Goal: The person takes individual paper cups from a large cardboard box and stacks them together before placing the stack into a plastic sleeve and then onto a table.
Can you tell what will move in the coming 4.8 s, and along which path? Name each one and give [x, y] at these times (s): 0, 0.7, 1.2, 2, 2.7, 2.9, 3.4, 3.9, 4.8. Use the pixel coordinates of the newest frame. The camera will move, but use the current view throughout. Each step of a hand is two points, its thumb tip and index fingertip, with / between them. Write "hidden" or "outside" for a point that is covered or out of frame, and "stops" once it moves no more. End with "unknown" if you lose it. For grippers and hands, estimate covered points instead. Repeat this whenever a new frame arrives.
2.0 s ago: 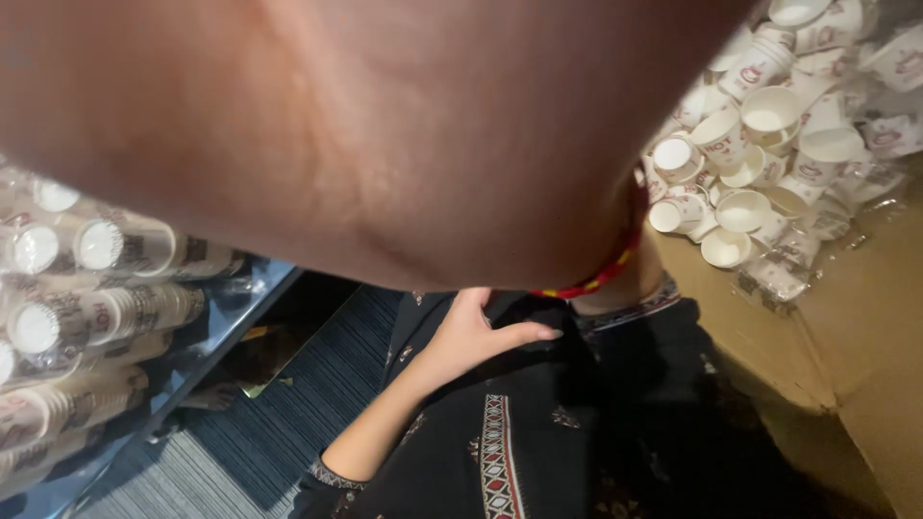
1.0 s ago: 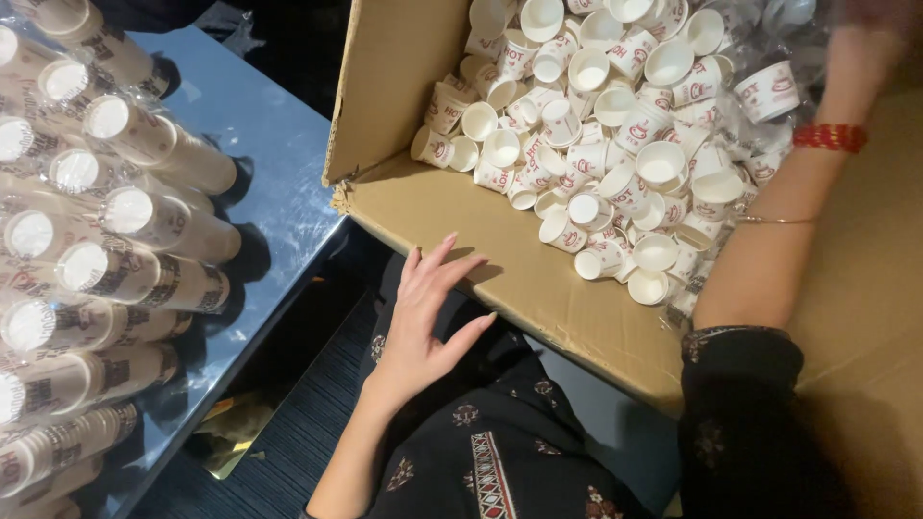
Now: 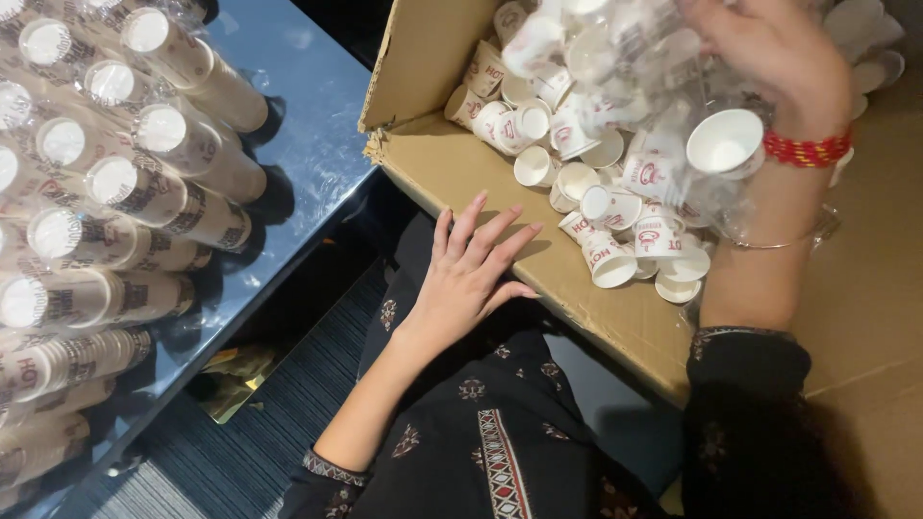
clear plastic sleeve: [656, 79] [558, 139] [764, 82] [775, 98] stops
stack of white paper cups: hidden hidden hidden hidden [651, 81] [656, 92] [610, 53] [468, 210] [472, 232]
white paper cup: hidden hidden hidden hidden hidden hidden hidden [544, 126] [476, 219]
left hand: [534, 294]/[533, 227] [529, 293]/[524, 226] [528, 292]/[526, 225] [527, 292]/[525, 227] [526, 291]/[524, 226] [525, 293]/[523, 228] [528, 300]/[499, 220] [447, 243]/[445, 226] [455, 244]/[452, 206]
right hand: [692, 12]/[681, 5] [583, 137]/[571, 80] [801, 80]/[815, 54] [587, 167]/[581, 155] [650, 103]/[683, 62] [653, 101]/[678, 52] [624, 74]/[638, 29] [530, 151]/[520, 113] [484, 256]/[467, 190]

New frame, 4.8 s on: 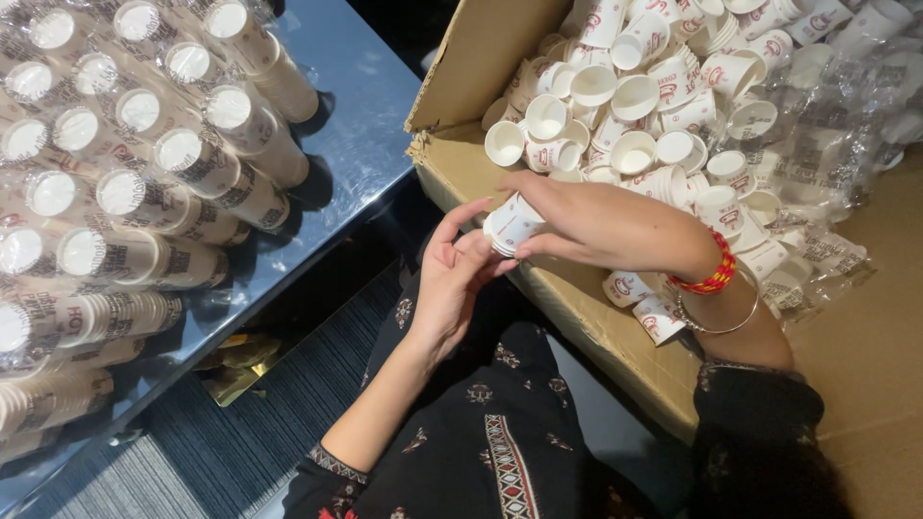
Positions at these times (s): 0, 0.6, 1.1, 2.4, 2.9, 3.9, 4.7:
stack of white paper cups: [508, 231] [517, 221] [516, 221] [519, 218] stops
white paper cup: [675, 87] [660, 86] [561, 172] hidden hidden hidden hidden
white paper cup: hidden hidden hidden [622, 150] [661, 66] [534, 207] hidden
right hand: [522, 253]/[510, 189] [642, 104]/[664, 66] [581, 170]/[560, 122] [639, 195]/[625, 157] [659, 71]/[663, 28] [564, 178]/[542, 145] [620, 106]/[637, 53]

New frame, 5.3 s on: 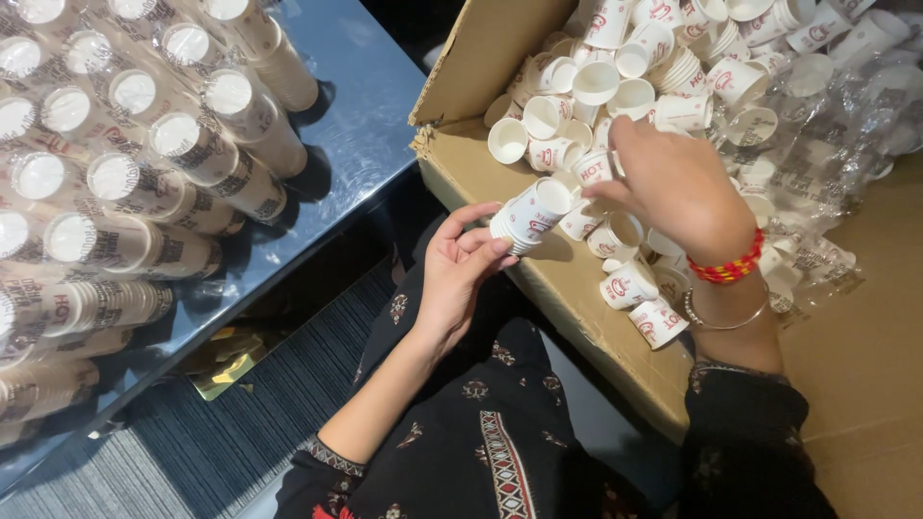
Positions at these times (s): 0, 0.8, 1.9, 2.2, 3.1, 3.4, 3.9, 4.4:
white paper cup: [597, 167] [659, 85] hidden hidden hidden hidden hidden hidden
white paper cup: hidden hidden hidden hidden [603, 109] [637, 95] [580, 168] [541, 200]
right hand: [584, 181]/[616, 149] [641, 101]/[678, 79] [601, 179]/[598, 129] [618, 135]/[597, 108] [597, 120]/[613, 87] [637, 101]/[656, 56] [607, 166]/[600, 120] [565, 168]/[574, 149]

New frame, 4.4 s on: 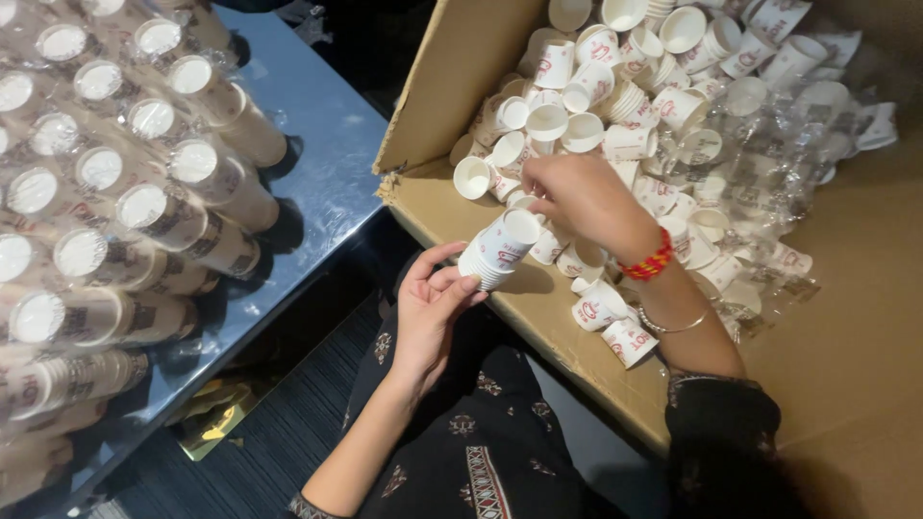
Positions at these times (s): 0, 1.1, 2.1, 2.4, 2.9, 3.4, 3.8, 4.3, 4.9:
white paper cup: [629, 143] [635, 145] [664, 100] [657, 107] [520, 227] hidden hidden hidden hidden
white paper cup: hidden hidden hidden hidden hidden [545, 161] [525, 221] [525, 222] hidden
white paper cup: hidden hidden hidden hidden hidden hidden hidden [527, 126] [521, 224]
right hand: [531, 203]/[537, 185] [620, 158]/[617, 122] [679, 116]/[702, 75] [673, 134]/[687, 80] [540, 175]/[521, 146] [555, 189]/[552, 149] [549, 217]/[521, 177] [534, 192]/[522, 162] [565, 231]/[496, 187]

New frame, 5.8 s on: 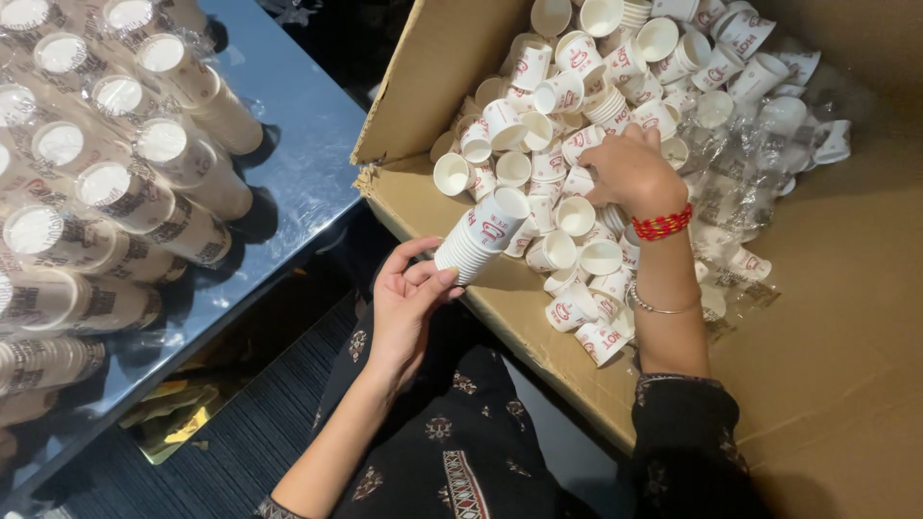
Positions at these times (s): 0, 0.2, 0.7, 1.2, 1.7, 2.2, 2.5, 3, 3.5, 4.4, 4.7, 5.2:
stack of white paper cups: [482, 236] [478, 237] [483, 240] [482, 241] [490, 237] [491, 239] [493, 241] [492, 240] [494, 233] [500, 237] [490, 239] [431, 281]
white paper cup: [583, 179] [598, 137] [643, 78] [540, 184] [511, 216] hidden hidden hidden hidden hidden hidden hidden
white paper cup: hidden hidden hidden hidden [620, 140] [588, 125] [599, 112] [613, 117] [517, 210] hidden hidden hidden
white paper cup: hidden hidden hidden hidden hidden hidden hidden hidden hidden [593, 132] [518, 207] hidden
left hand: [448, 274]/[439, 240] [445, 274]/[437, 240] [450, 278]/[443, 245] [452, 278]/[442, 243] [451, 279]/[442, 245] [451, 279]/[444, 246] [454, 281]/[446, 247] [455, 278]/[447, 245] [451, 276]/[444, 243] [458, 279]/[451, 247] [457, 279]/[449, 245] [472, 295]/[432, 236]
right hand: [592, 202]/[584, 167] [596, 171]/[595, 122] [635, 93]/[658, 71] [564, 178]/[563, 127] [603, 179]/[619, 150] [582, 134]/[591, 113] [589, 126]/[598, 81] [615, 118]/[635, 64] [582, 135]/[575, 100] [609, 128]/[618, 82] [511, 241]/[508, 182] [483, 330]/[440, 252]

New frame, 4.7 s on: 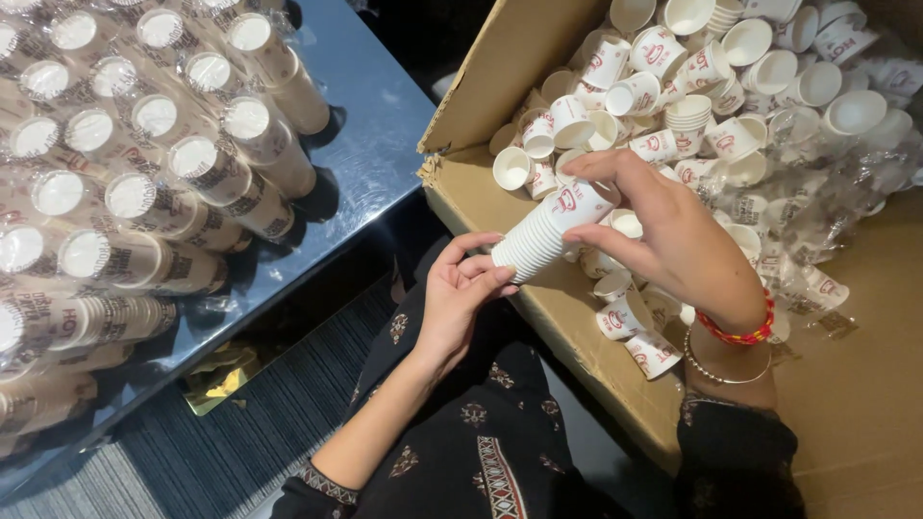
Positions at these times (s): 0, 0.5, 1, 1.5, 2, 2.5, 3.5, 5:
stack of white paper cups: [545, 234] [484, 271] [518, 281] [527, 270] [542, 262] [545, 256] [475, 234] [330, 194]
white paper cup: hidden hidden [634, 98] [568, 252] [557, 254] hidden hidden hidden
white paper cup: hidden hidden hidden hidden [570, 120] [552, 134] [479, 225] hidden
left hand: [504, 271]/[499, 236] [521, 289]/[488, 226] [544, 307]/[522, 251] [556, 295]/[525, 252] [557, 289]/[523, 245] [558, 286]/[518, 246] [509, 264]/[468, 229] [362, 216]/[302, 197]
right hand: [571, 238]/[575, 177] [534, 326]/[501, 242] [640, 132]/[616, 87] [587, 276]/[567, 205] [576, 166]/[573, 111] [549, 165]/[574, 150] [526, 288]/[485, 225] [500, 212]/[497, 151]

